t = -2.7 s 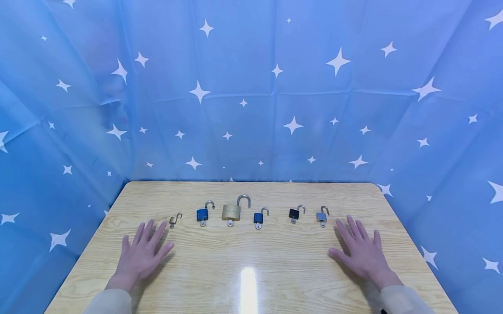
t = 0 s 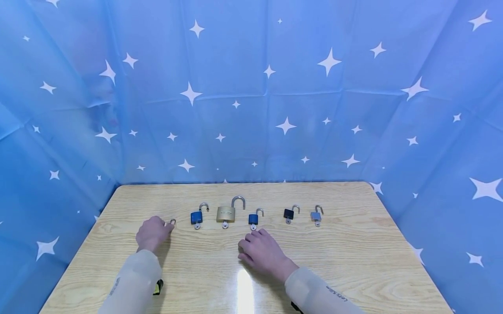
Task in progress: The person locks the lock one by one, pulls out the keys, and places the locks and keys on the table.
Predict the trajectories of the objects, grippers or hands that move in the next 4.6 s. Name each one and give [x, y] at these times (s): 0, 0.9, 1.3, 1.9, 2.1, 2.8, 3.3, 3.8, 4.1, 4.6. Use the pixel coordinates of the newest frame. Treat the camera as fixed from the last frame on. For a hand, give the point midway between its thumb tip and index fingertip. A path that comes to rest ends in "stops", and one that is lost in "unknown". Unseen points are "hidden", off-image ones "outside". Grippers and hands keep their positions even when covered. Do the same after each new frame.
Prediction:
small brass padlock: [170, 224] [202, 228] [236, 234] [252, 240] [252, 240] [255, 240] [254, 240] [255, 240] [253, 241] [250, 237]
left hand: [174, 230] [207, 230] [242, 236] [259, 242] [260, 243] [263, 247] [262, 244] [261, 245] [260, 243] [258, 239]
right hand: [246, 253] [250, 242] [256, 230] [262, 232] [260, 236] [260, 236] [260, 237] [259, 237] [265, 235] [261, 251]

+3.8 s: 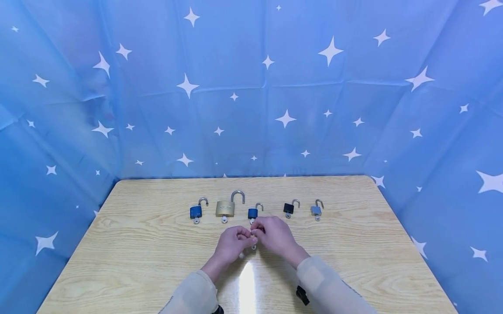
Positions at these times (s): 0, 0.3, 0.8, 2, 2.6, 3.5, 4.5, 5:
small brass padlock: [254, 235] [252, 236] [249, 233] [249, 233] [250, 234] [247, 232] [224, 236] [204, 234]
tiny silver key: [254, 247] [253, 246] [251, 242] [251, 241] [251, 242] [252, 244] [248, 249] [238, 250]
left hand: [261, 240] [259, 239] [257, 235] [256, 235] [257, 236] [254, 234] [232, 238] [212, 236]
right hand: [258, 232] [264, 230] [260, 246] [257, 245] [258, 245] [261, 251] [255, 254] [246, 255]

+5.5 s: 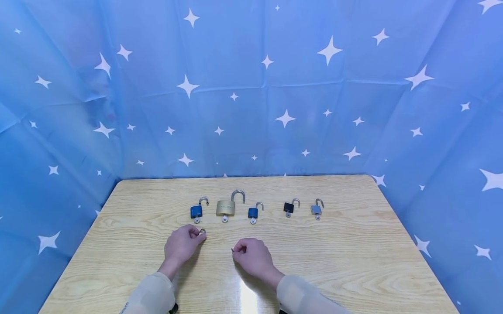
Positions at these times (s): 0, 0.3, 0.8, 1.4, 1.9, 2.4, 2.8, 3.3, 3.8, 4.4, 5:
tiny silver key: [233, 250] [223, 251] [206, 250] [199, 247] stops
left hand: [208, 236] [207, 236] [204, 233] [192, 228] [192, 230] [195, 230] [196, 226] [195, 220] [198, 214] [201, 217] [202, 216]
right hand: [240, 256] [231, 257] [213, 255] [206, 252] [207, 251] [209, 249] [223, 246] [250, 241] [279, 236] [280, 239] [279, 241]

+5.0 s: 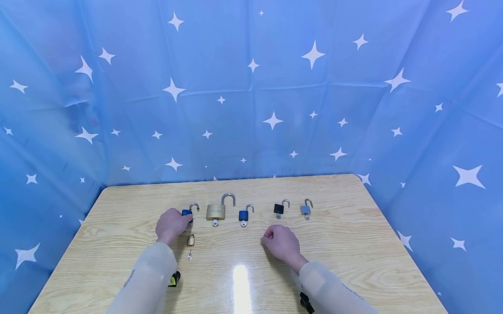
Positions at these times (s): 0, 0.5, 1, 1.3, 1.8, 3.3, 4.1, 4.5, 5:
larger blue padlock: [187, 215] [185, 213] [204, 216] [223, 227] [241, 240] [252, 243] stops
left hand: [192, 220] [191, 218] [210, 219] [229, 230] [248, 244] [258, 248] stops
right hand: [270, 242] [268, 242] [267, 239] [268, 233] [264, 225] [255, 225] [257, 231] stops

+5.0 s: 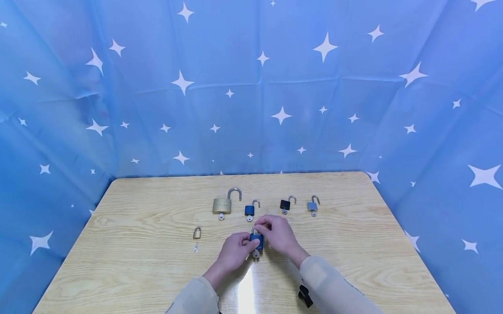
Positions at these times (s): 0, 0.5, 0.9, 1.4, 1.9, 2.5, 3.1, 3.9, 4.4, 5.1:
larger blue padlock: [256, 240] [251, 232] [248, 228] [247, 227] [247, 228] [246, 228] [244, 226] [234, 230] [220, 235] [218, 235]
round-headed silver key: [255, 254] [250, 246] [248, 242] [249, 239] [250, 240] [249, 241] [250, 245] stops
left hand: [264, 245] [259, 236] [256, 232] [255, 231] [255, 233] [254, 234] [252, 232] [241, 233] [228, 240] [223, 235]
right hand: [262, 227] [266, 230] [261, 244] [256, 241] [257, 242] [256, 243] [258, 249] stops

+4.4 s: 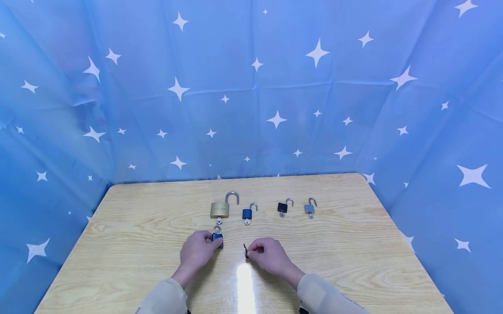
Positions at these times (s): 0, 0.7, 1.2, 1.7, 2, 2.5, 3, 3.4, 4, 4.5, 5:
round-headed silver key: [246, 251] [247, 251] [241, 253] [227, 257] [221, 257] [215, 258] stops
left hand: [225, 244] [221, 239] [220, 239] [219, 238] [212, 233] [212, 232] [213, 232] [213, 232] [213, 232] [214, 229] [218, 215]
right hand: [254, 255] [254, 255] [248, 257] [233, 260] [227, 261] [222, 261] [222, 261] [221, 262] [221, 261] [229, 259] [257, 241]

